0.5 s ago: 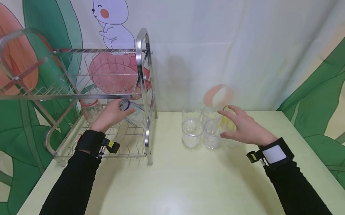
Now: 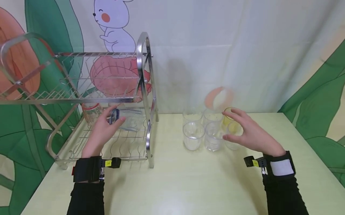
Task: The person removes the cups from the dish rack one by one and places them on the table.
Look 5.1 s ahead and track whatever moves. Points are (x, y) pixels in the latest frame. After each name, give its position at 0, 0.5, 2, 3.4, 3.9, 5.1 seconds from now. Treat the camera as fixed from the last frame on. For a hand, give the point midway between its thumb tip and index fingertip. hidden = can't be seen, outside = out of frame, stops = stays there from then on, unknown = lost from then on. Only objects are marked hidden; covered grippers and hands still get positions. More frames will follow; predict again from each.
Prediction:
blue-rimmed glass cup: (128, 118) (121, 128) (137, 142) (164, 139) (168, 139) (175, 136)
left hand: (124, 109) (114, 118) (129, 131) (152, 132) (156, 131) (132, 120)
right hand: (213, 123) (213, 125) (190, 133) (174, 135) (173, 136) (179, 134)

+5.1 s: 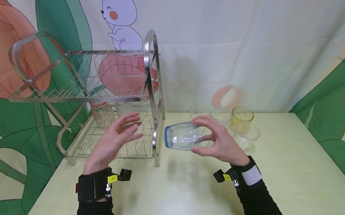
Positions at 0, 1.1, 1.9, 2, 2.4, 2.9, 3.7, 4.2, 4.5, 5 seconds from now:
blue-rimmed glass cup: (182, 136) (194, 138) (196, 151) (195, 151) (196, 152) (197, 153) (197, 154) (201, 154) stops
frosted white cup: (125, 109) (125, 109) (125, 109) (125, 109) (125, 109) (127, 115) (128, 115) (130, 112) (132, 111) (134, 111)
left hand: (139, 119) (127, 101) (129, 101) (130, 100) (132, 100) (133, 102) (132, 102) (134, 98) (135, 96) (129, 98)
right hand: (186, 134) (192, 134) (188, 144) (188, 144) (189, 146) (189, 148) (189, 149) (188, 146) (190, 142) (196, 136)

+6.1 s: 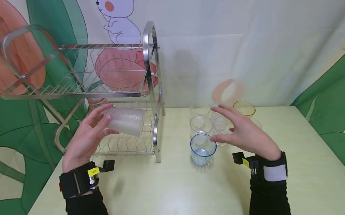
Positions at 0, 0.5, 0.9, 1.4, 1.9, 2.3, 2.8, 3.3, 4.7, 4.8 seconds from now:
frosted white cup: (126, 121) (137, 123) (153, 124) (164, 120) (179, 118) (188, 119) (191, 119) (202, 121) (237, 138) (236, 139)
left hand: (116, 110) (125, 111) (139, 110) (150, 108) (162, 109) (172, 110) (175, 112) (178, 115) (155, 114) (150, 114)
right hand: (203, 122) (197, 122) (192, 122) (189, 124) (189, 121) (191, 119) (193, 120) (203, 121) (223, 131) (223, 132)

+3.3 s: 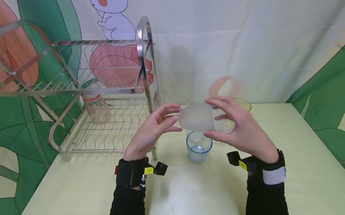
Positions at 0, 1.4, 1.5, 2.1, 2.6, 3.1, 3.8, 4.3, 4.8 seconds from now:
frosted white cup: (198, 118) (232, 135) (231, 135) (226, 139) (224, 141) (221, 143) (221, 145) stops
pink glass cup: (96, 108) (96, 108) (96, 108) (96, 108) (96, 108) (96, 108) (96, 108) (96, 108) (102, 104)
left hand: (174, 112) (151, 112) (146, 111) (135, 110) (135, 109) (126, 106) (118, 100) (108, 96) (103, 98)
right hand: (198, 118) (219, 127) (218, 129) (213, 133) (211, 135) (209, 136) (208, 137) stops

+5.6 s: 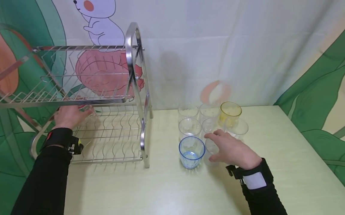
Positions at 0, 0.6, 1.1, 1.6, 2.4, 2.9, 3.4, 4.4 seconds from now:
pink glass cup: (88, 116) (87, 117) (84, 116) (89, 117) (96, 121) (101, 128) (109, 138) (126, 151)
left hand: (92, 107) (91, 110) (88, 101) (90, 101) (93, 114) (94, 122) (101, 129) (112, 131)
right hand: (200, 143) (200, 141) (201, 138) (196, 133) (193, 132) (189, 136) (188, 136) (182, 139)

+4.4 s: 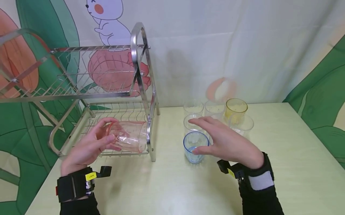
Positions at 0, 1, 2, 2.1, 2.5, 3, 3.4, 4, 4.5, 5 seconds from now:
pink glass cup: (128, 136) (159, 132) (176, 127) (179, 126) (186, 125) (194, 125) (200, 126) (225, 127) (248, 124) (253, 139)
left hand: (120, 126) (149, 122) (165, 119) (167, 119) (173, 119) (181, 121) (185, 122) (179, 120) (177, 120) (178, 123)
right hand: (185, 134) (178, 132) (184, 127) (186, 125) (190, 122) (196, 123) (200, 124) (218, 124) (236, 122) (239, 135)

